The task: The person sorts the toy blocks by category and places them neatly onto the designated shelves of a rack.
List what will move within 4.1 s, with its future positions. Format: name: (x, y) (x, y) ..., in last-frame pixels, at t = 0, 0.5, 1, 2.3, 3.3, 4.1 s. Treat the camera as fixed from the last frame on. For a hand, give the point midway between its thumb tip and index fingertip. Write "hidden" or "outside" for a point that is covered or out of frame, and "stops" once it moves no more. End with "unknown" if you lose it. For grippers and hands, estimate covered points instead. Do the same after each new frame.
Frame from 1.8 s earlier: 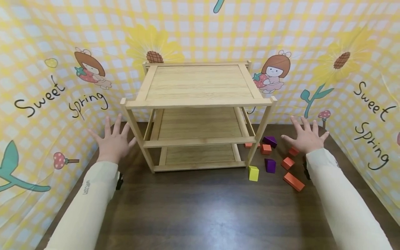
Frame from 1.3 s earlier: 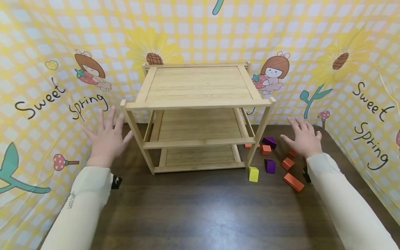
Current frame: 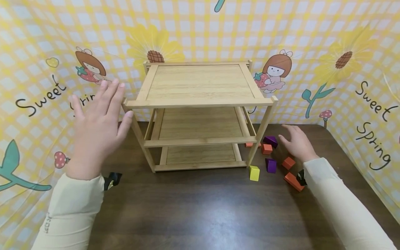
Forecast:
right hand: (272, 131) (268, 135) (265, 137) (265, 140) (268, 138) (269, 136)

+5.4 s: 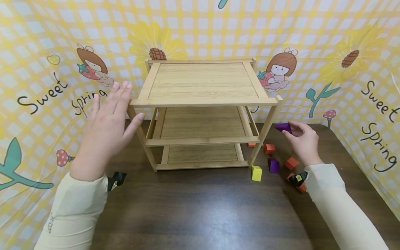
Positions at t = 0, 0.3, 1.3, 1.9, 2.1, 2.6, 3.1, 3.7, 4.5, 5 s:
purple triangular block: (284, 128) (285, 124) (291, 108) (297, 94) (297, 91) (289, 83) (269, 77) (245, 78) (214, 77) (199, 76)
right hand: (277, 126) (279, 121) (287, 107) (295, 94) (295, 91) (286, 83) (268, 79) (244, 80) (213, 78) (197, 76)

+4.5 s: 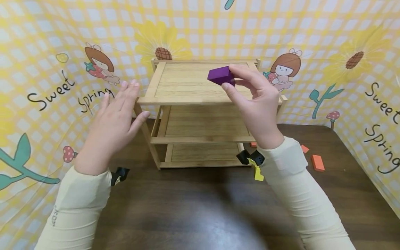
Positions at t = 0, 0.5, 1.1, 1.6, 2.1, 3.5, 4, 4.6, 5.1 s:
purple triangular block: (221, 76) (206, 75) (188, 77) (176, 81) (165, 89) (163, 94) stops
right hand: (219, 77) (204, 76) (184, 77) (171, 80) (159, 88) (156, 93) (158, 92) (174, 93) (200, 102)

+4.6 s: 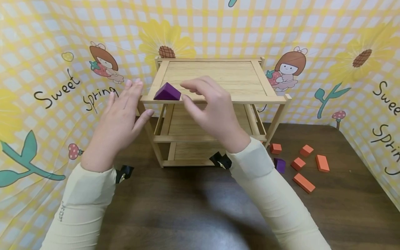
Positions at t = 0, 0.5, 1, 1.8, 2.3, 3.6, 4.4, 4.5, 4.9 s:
right hand: (176, 91) (202, 100) (222, 115) (260, 130) (262, 141) (255, 168) stops

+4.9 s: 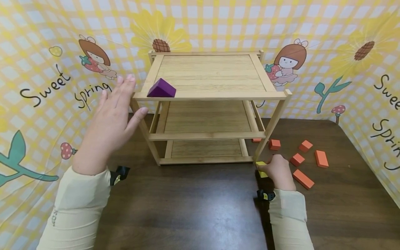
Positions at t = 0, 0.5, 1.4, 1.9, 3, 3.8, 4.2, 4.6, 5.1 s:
yellow triangular block: (262, 169) (264, 165) (270, 152) (272, 148) (279, 141) (284, 137) (285, 136) (279, 133) (269, 130)
right hand: (254, 168) (257, 164) (265, 151) (267, 147) (274, 139) (279, 135) (281, 134) (276, 132) (267, 129)

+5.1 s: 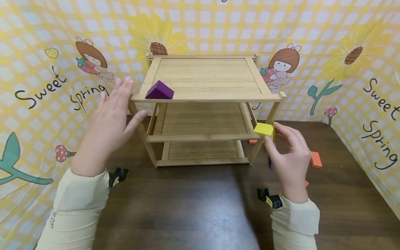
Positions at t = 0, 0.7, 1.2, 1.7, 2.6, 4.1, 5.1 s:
yellow triangular block: (265, 131) (255, 119) (247, 108) (240, 99) (226, 89) (203, 89) (202, 91)
right hand: (262, 130) (253, 119) (246, 107) (239, 97) (224, 87) (199, 86) (198, 87)

